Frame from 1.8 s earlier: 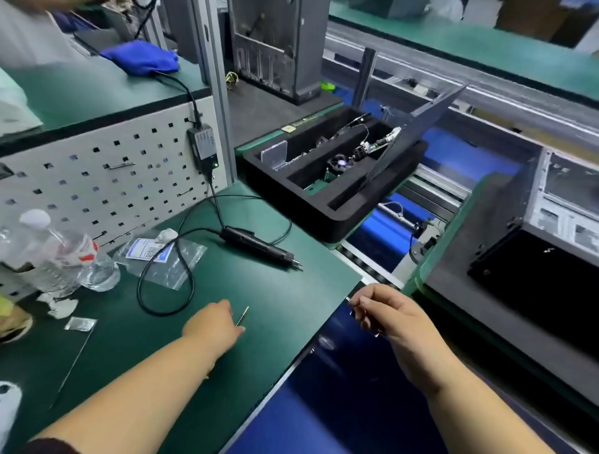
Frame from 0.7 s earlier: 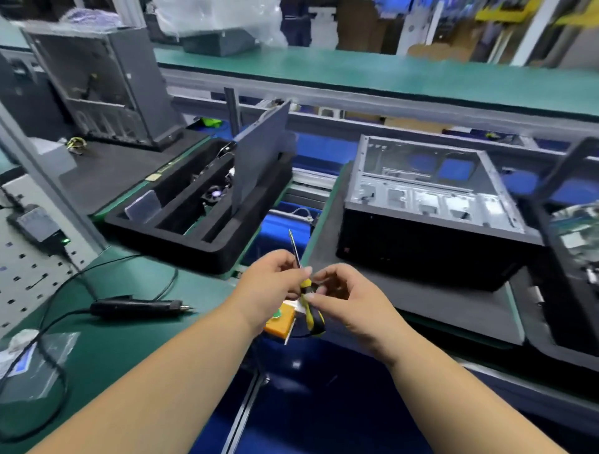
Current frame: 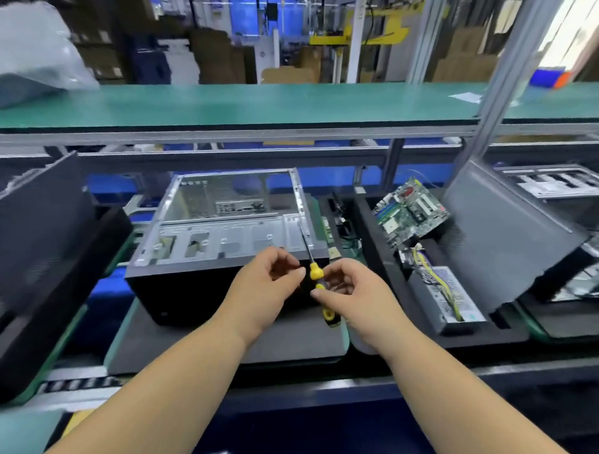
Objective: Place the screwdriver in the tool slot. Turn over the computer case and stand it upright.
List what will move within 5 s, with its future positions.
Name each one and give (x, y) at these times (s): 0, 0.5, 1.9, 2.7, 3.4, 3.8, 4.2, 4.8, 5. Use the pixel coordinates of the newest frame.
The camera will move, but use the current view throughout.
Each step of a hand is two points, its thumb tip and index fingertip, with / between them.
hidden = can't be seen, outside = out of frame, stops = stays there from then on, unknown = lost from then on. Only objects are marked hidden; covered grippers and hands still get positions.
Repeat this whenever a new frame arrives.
yellow and black screwdriver: (318, 278) (389, 282) (404, 292) hidden hidden hidden hidden hidden hidden
open metal computer case: (229, 239) (229, 239) (229, 239) (242, 239) (242, 240) (239, 233) (234, 195) (240, 185) (245, 190)
left hand: (302, 271)/(298, 267) (348, 258)/(354, 252) (338, 256)/(345, 251) (206, 228)/(204, 214) (170, 201)/(160, 215) (163, 218)/(165, 220) (155, 187)/(158, 180) (162, 193)/(150, 181) (161, 193)/(156, 209)
right hand: (310, 295)/(318, 281) (385, 288)/(394, 284) (413, 296)/(411, 290) (292, 216)/(307, 208) (291, 209)/(311, 216) (307, 220)/(310, 216) (294, 190)/(291, 188) (298, 197)/(299, 187) (291, 201)/(305, 209)

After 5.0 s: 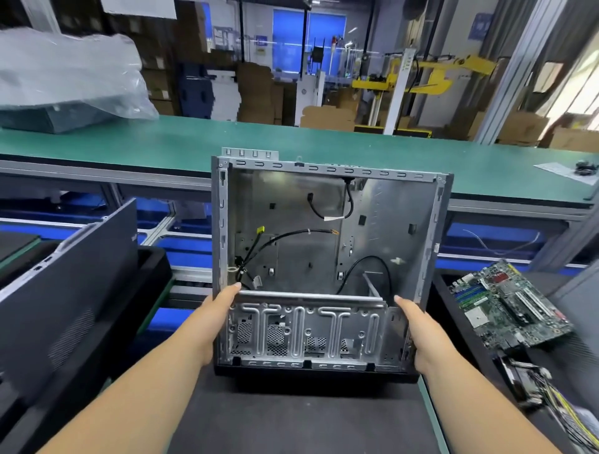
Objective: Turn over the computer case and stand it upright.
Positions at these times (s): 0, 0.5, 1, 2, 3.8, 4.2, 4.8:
open metal computer case: (325, 270) (319, 263) (303, 243) (286, 241) (268, 235) (287, 240) (287, 240)
left hand: (236, 277)/(218, 283) (241, 296)/(236, 293) (245, 268)/(243, 267) (298, 267)/(299, 271) (295, 257)/(248, 265) (302, 287)/(258, 278) (430, 370)/(440, 360)
right hand: (390, 299)/(397, 304) (387, 319)/(389, 307) (371, 276)/(374, 273) (395, 312)/(398, 309) (386, 283)/(383, 273) (399, 307)/(396, 298) (577, 427)/(572, 409)

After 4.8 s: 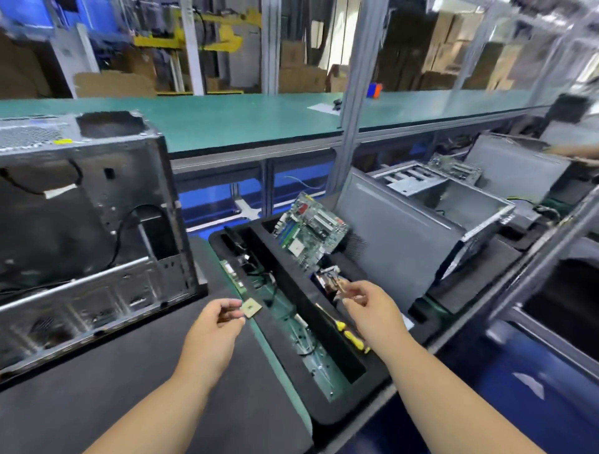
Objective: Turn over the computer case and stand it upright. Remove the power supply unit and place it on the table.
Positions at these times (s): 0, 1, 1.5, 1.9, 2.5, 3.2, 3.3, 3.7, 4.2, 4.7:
gray power supply unit with cables: (398, 320) (392, 307) (394, 305) (392, 306) (389, 278) (174, 405) (139, 425) outside (54, 414) (108, 406)
left hand: (238, 320)/(243, 306) (393, 301)/(343, 306) (396, 303)/(343, 277) (392, 297)/(339, 278) (365, 255)/(311, 257) (105, 390)/(134, 379) (62, 404)/(98, 390) outside/(34, 415) (10, 358)/(90, 375) (71, 394)/(84, 393)
right hand: (345, 300)/(341, 289) (405, 314)/(383, 306) (417, 309)/(400, 294) (426, 295)/(411, 282) (375, 256)/(362, 273) (211, 336)/(192, 357) (184, 356)/(170, 370) (62, 438)/(114, 324) (114, 446)/(50, 377) (172, 316)/(176, 337)

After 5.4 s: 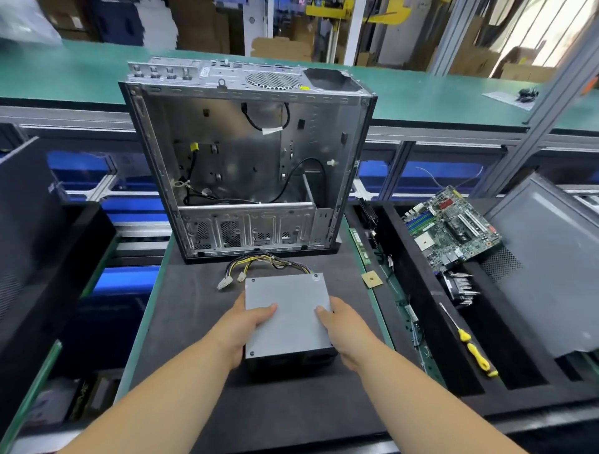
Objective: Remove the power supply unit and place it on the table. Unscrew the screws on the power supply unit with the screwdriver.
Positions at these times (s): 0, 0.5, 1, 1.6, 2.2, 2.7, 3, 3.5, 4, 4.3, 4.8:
yellow and black screwdriver: (467, 340) (467, 340) (464, 339) (444, 303) (364, 263) (334, 251) (332, 250) (333, 247) (325, 243) stops
left hand: (277, 307)/(270, 290) (304, 287)/(291, 248) (398, 298)/(413, 290) (362, 273)/(377, 262) (253, 259)/(277, 249) (312, 281)/(312, 265) (311, 280)/(312, 269) (315, 276)/(318, 271) (320, 273)/(316, 273) stops
right hand: (320, 307)/(312, 300) (376, 296)/(371, 292) (466, 342)/(477, 335) (453, 309)/(453, 314) (368, 249)/(378, 259) (335, 236)/(346, 249) (332, 233)/(342, 246) (332, 237)/(337, 238) (316, 224)/(319, 228) (319, 216)/(317, 229) (326, 198)/(318, 218)

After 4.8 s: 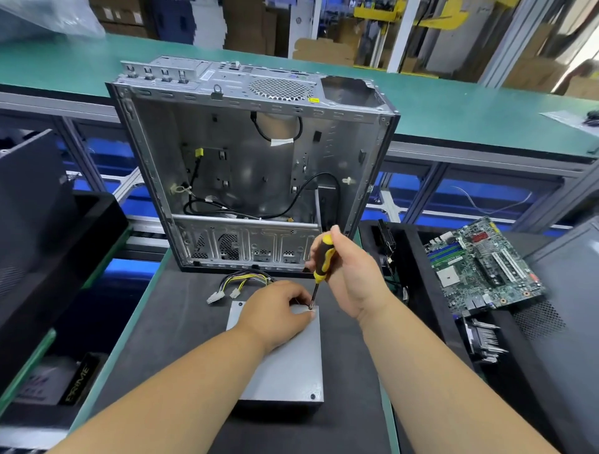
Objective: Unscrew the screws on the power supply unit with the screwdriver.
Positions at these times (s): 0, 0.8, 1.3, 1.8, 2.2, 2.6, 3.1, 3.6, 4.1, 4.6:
right hand: (328, 227)/(315, 250) (330, 228)/(302, 257) (335, 225)/(312, 249) (334, 234)/(326, 248) (333, 232)/(309, 245) (323, 231)/(319, 247) (345, 229)/(325, 250) (336, 229)/(310, 245) (330, 232)/(310, 248) (322, 235)/(317, 246)

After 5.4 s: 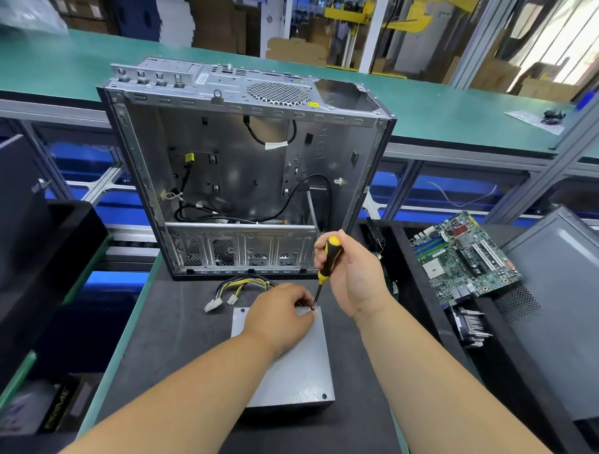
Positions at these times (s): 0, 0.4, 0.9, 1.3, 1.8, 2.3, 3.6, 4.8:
right hand: (334, 234)/(317, 249) (324, 239)/(322, 249) (329, 232)/(324, 248) (330, 232)/(315, 248) (326, 238)/(321, 250) (327, 230)/(319, 247) (331, 239)/(327, 252) (346, 222)/(324, 249)

